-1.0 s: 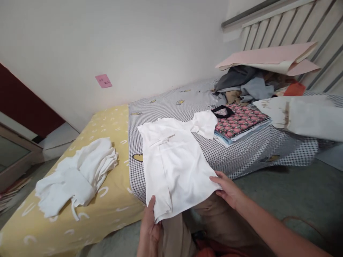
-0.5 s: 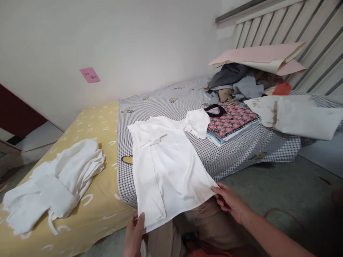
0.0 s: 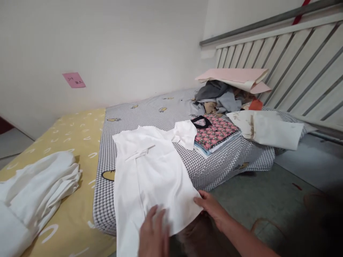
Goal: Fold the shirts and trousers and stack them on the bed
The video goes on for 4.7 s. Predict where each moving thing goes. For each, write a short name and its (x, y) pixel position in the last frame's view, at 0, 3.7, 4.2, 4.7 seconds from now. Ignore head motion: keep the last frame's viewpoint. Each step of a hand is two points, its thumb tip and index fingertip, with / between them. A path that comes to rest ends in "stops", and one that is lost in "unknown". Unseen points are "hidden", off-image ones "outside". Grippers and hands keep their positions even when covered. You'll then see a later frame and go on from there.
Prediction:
white long-sleeved shirt: (151, 178) (144, 190) (143, 177) (142, 164)
left hand: (160, 224)/(161, 209) (155, 229)/(158, 226) unknown

